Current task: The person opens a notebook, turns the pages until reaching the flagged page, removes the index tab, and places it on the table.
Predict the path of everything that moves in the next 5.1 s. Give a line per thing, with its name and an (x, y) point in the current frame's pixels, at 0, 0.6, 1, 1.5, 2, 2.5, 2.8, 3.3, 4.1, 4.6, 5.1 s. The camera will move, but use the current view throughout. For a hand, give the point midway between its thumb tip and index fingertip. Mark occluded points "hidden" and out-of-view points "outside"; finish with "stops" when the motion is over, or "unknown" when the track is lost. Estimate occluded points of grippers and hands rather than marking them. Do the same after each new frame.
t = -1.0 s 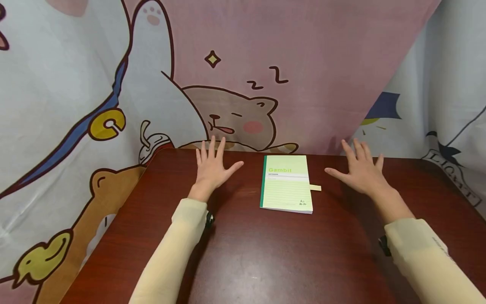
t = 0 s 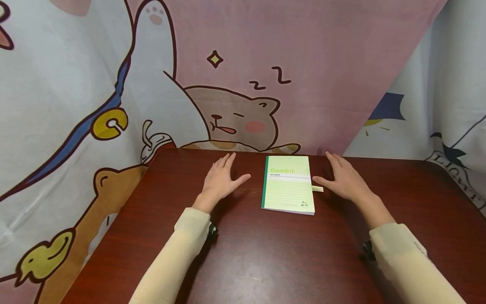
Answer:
left hand: (247, 163) (255, 176) (262, 183) (268, 192) (270, 195) (271, 197) (271, 197) (271, 197) (270, 196) (273, 196) (279, 196)
right hand: (326, 165) (321, 171) (318, 173) (315, 176) (313, 178) (313, 177) (313, 174) (313, 169) (309, 162) (304, 158) (298, 156)

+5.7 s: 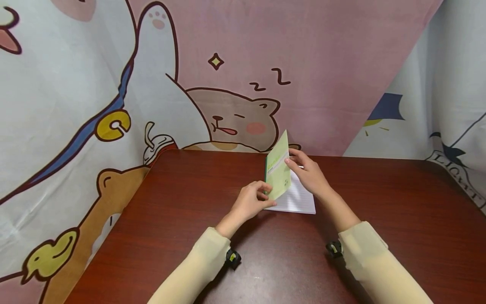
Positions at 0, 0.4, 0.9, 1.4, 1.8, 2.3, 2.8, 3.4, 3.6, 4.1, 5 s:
light green lined notebook: (286, 180) (285, 180) (284, 181) (284, 181) (282, 181) (279, 179) (276, 179) (273, 179) (272, 179) (270, 180) (267, 181)
left hand: (280, 197) (279, 197) (276, 196) (272, 194) (267, 188) (254, 175) (244, 169) (236, 171) (235, 172) (231, 174) (226, 180)
right hand: (292, 155) (288, 154) (289, 155) (291, 157) (295, 159) (303, 161) (310, 163) (313, 165) stops

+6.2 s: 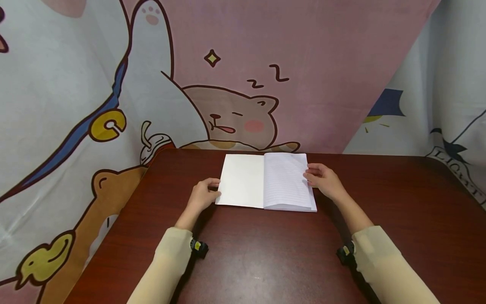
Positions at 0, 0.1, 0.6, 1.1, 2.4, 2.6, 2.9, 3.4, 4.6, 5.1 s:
right hand: (311, 170) (310, 171) (311, 173) (312, 172) (311, 166) (311, 165) (310, 163) (308, 162) (300, 156) (298, 153)

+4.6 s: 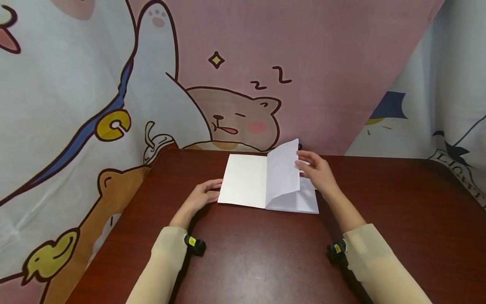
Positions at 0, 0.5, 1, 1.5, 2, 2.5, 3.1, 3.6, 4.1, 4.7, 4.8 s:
right hand: (302, 157) (301, 154) (301, 155) (305, 156) (310, 155) (315, 157) (316, 164) (318, 166) (318, 169) (317, 175) (317, 175)

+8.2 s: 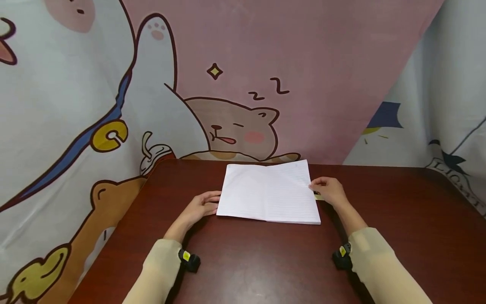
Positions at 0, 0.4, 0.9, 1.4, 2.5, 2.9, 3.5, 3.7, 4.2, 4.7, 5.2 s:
right hand: (317, 186) (318, 185) (318, 184) (316, 181) (310, 184) (302, 184) (299, 186) (299, 187) (294, 188) (290, 188) (288, 189)

